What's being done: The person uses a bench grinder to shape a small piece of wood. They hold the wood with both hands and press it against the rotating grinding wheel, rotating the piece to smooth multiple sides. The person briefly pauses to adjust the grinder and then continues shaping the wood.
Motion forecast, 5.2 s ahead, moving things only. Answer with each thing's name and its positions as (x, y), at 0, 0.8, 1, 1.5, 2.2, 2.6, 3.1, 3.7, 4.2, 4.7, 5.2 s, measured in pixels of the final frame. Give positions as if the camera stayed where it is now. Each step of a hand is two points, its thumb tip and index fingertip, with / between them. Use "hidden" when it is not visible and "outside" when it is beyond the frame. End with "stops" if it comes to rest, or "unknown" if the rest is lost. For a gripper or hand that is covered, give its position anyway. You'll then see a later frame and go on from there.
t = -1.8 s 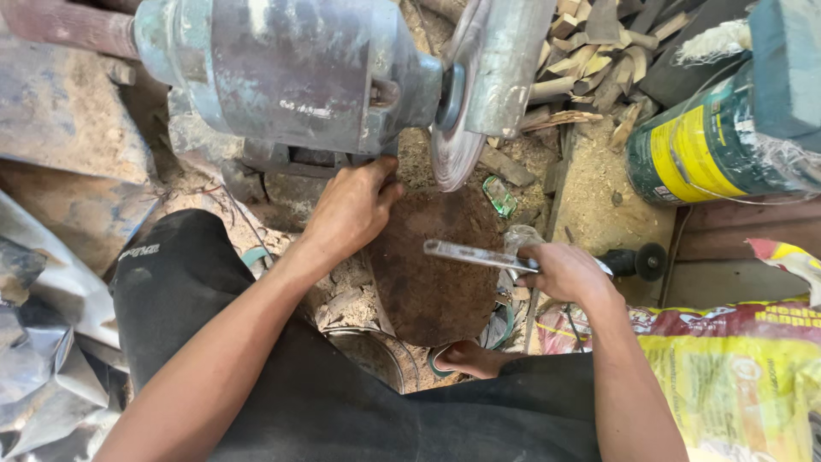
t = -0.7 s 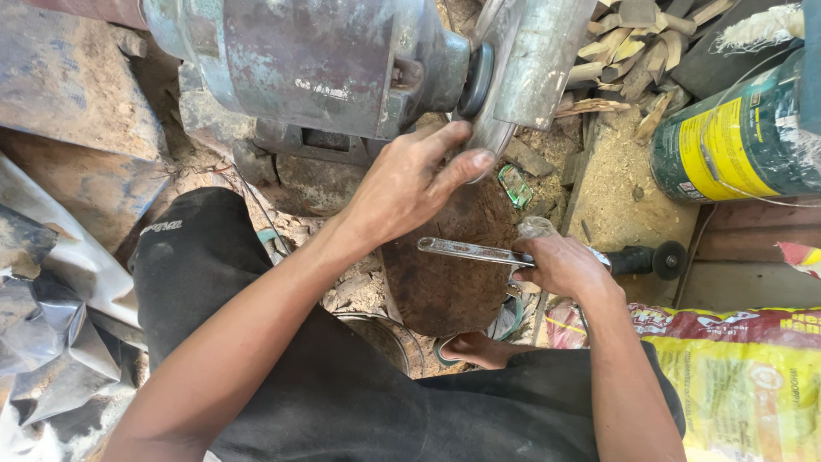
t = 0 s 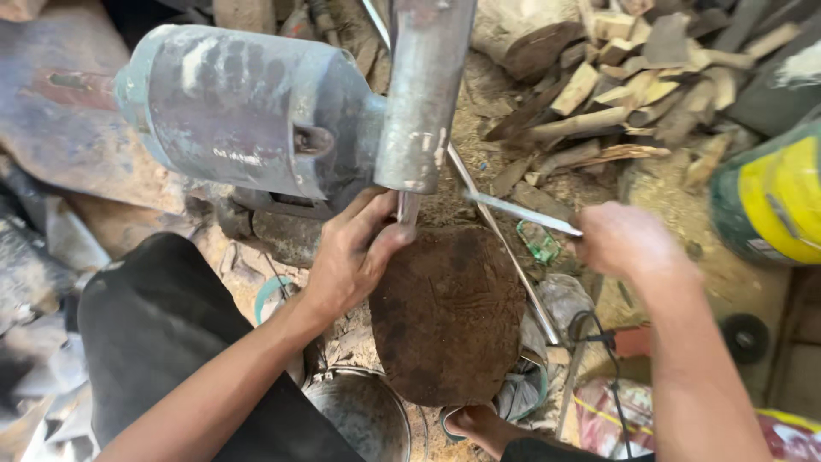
steel adjustable wrench: (545, 221) (547, 177) (546, 178) (605, 100) (575, 25) (602, 16) (722, 44) (702, 48) (689, 49) (666, 56) (585, 47)
round abrasive grinding disc: (410, 154) (429, 129) (432, 132) (433, 131) (448, 122) (457, 117) (416, 125) (427, 123) (434, 123) (442, 121) (450, 122)
left hand: (406, 231)/(400, 199) (429, 262)/(381, 185) (434, 258)/(383, 182) (428, 225)/(411, 187) (434, 190)/(421, 175) (451, 180)/(434, 169) (435, 245)/(404, 200) (424, 225)/(414, 208) (446, 241)/(392, 154) (432, 208)/(424, 179) (438, 190)/(429, 164)
right hand: (585, 248)/(590, 243) (575, 205)/(579, 199) (576, 207)/(578, 200) (625, 139)/(630, 136) (599, 43)/(597, 18) (607, 33)/(604, 6) (711, 45)/(713, 14) (692, 61)/(693, 28) (681, 61)/(686, 32) (636, 83)/(666, 27) (585, 87)/(591, 30)

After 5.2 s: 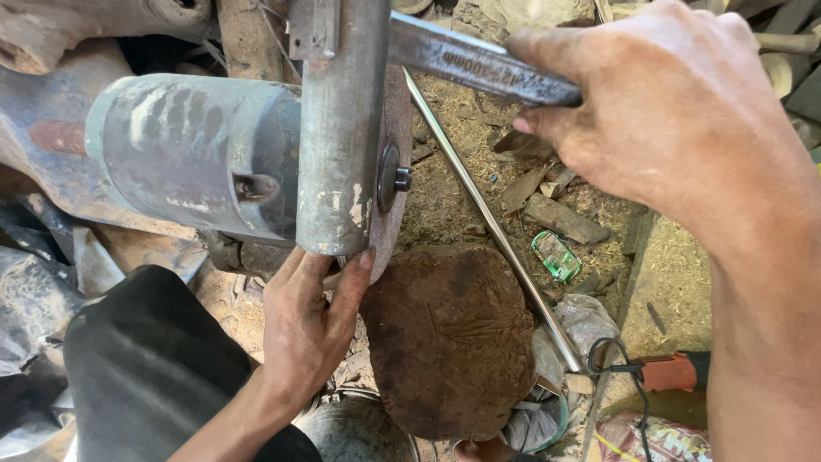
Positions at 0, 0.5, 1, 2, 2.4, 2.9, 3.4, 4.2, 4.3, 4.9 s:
steel adjustable wrench: (526, 81) (623, 70) (688, 68) (655, 72) (643, 70) (556, 84) (536, 79) (627, 82) (630, 81) (616, 82)
left hand: (365, 255)/(359, 226) (366, 261)/(356, 230) (395, 294)/(369, 249) (397, 287)/(378, 268) (388, 283)/(346, 222) (370, 267)/(357, 227) (370, 270)/(355, 229) (393, 298)/(371, 269) (395, 299)/(343, 246) (377, 283)/(365, 270)
right hand: (530, 126)/(533, 60) (592, 87)/(604, 16) (636, 99)/(650, 17) (612, 101)/(623, 17) (604, 104)/(617, 13) (564, 134)/(577, 50) (545, 121)/(544, 52) (607, 128)/(627, 46) (612, 131)/(629, 49) (599, 128)/(620, 43)

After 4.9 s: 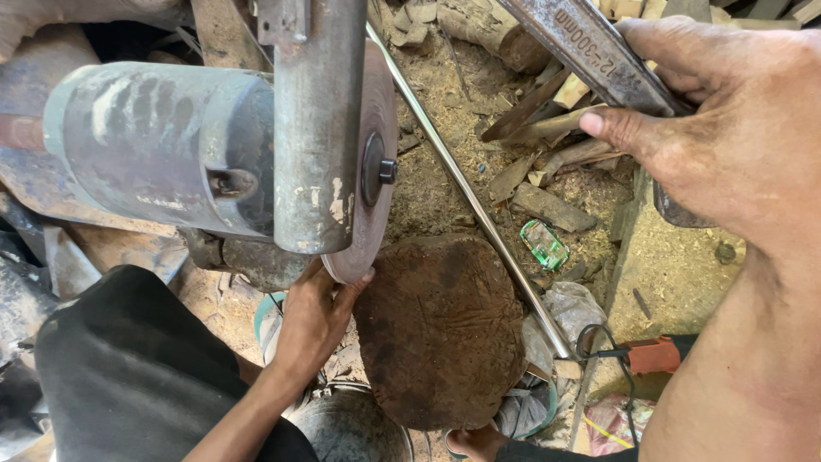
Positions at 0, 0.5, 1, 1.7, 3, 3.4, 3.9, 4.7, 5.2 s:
steel adjustable wrench: (609, 67) (607, 66) (558, 81) (515, 83) (561, 70) (578, 72) (586, 74) (539, 84) (535, 79)
left hand: (367, 279)/(354, 265) (374, 295)/(324, 219) (348, 267)/(339, 230) (347, 262)/(343, 226) (349, 294)/(316, 225) (367, 293)/(346, 267) (371, 297)/(336, 257) (354, 282)/(349, 248) (351, 281)/(349, 254)
right hand: (593, 116)/(614, 25) (586, 117)/(617, 31) (549, 127)/(561, 48) (520, 131)/(527, 56) (553, 124)/(567, 38) (558, 132)/(579, 41) (562, 133)/(585, 46) (528, 131)/(534, 48) (528, 124)/(530, 45)

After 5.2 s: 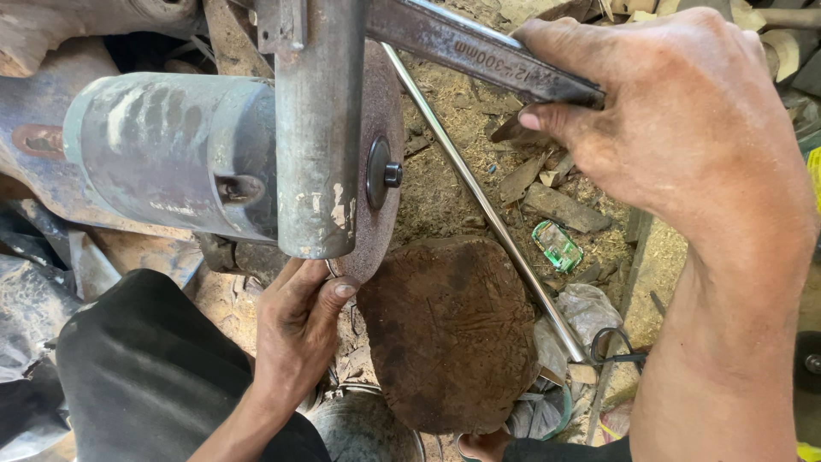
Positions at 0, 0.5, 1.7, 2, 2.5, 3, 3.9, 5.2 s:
steel adjustable wrench: (526, 74) (527, 76) (608, 54) (611, 57) (462, 201) (287, 329) (287, 329) (397, 341)
round abrasive grinding disc: (377, 171) (377, 170) (376, 172) (375, 172) (359, 177) (359, 177) (417, 170) (441, 161)
rusty red grinder shaft: (39, 141) (39, 141) (39, 141) (39, 141) (39, 141) (39, 141) (147, 151) (122, 149)
left hand: (355, 280)/(353, 254) (354, 280)/(348, 250) (373, 292)/(356, 262) (381, 300)/(353, 270) (320, 281)/(324, 268) (196, 268)/(219, 257) (133, 109)/(143, 120) (442, 170)/(469, 174)
right hand: (529, 119)/(529, 39) (534, 122)/(532, 46) (569, 113)/(587, 11) (570, 112)/(590, 13) (489, 210)/(501, 200) (424, 254)/(441, 249) (466, 148)/(468, 129) (468, 258)/(482, 252)

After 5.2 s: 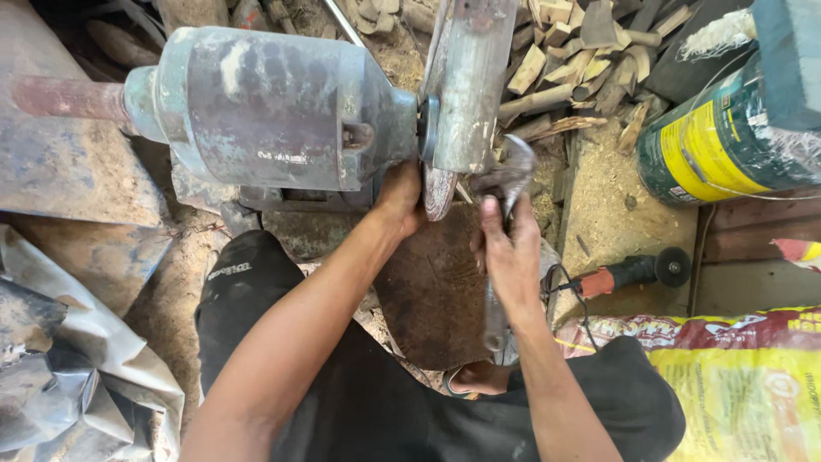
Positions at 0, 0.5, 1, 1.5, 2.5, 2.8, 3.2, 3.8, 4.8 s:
steel adjustable wrench: (500, 237) (469, 201) (460, 260) (439, 271) (442, 274) (456, 280) (461, 280) (458, 291) (443, 302)
round abrasive grinding disc: (439, 135) (434, 133) (441, 138) (416, 132) (416, 132) (424, 130) (440, 128) (432, 139) (432, 139)
rusty red grinder shaft: (71, 99) (71, 99) (71, 99) (71, 99) (95, 119) (95, 111) (93, 110) (79, 113) (62, 136)
left hand: (422, 148)/(443, 152) (413, 147)/(436, 158) (421, 150)/(435, 157) (164, 174)/(178, 179) (23, 69)/(73, 80) (61, 65)/(76, 88) (33, 73)/(66, 100) (40, 71)/(87, 91) (367, 258)/(363, 257)
right hand: (487, 201)/(485, 201) (456, 193)/(467, 183) (453, 202)/(468, 185) (447, 195)/(455, 184) (462, 205)/(459, 180) (464, 217)/(453, 201) (462, 203)/(463, 178) (448, 268)/(475, 250) (472, 144)/(459, 124)

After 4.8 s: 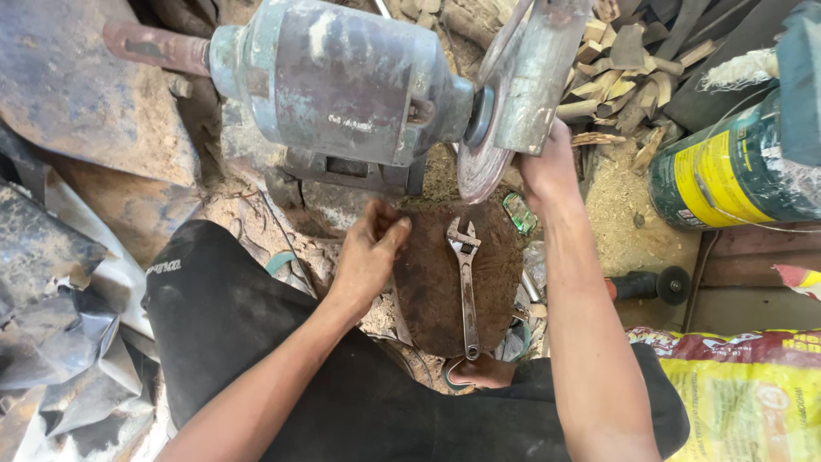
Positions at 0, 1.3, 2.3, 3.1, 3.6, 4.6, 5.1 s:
left hand: (406, 221)/(399, 222) (425, 188)/(431, 189) (416, 179)/(423, 188) (417, 178)/(425, 183) (448, 144)/(460, 156) outside outside
right hand: (515, 128)/(503, 109) (507, 121)/(507, 111) (515, 121)/(513, 106) (507, 126)/(512, 109) (485, 145)/(492, 132) outside outside

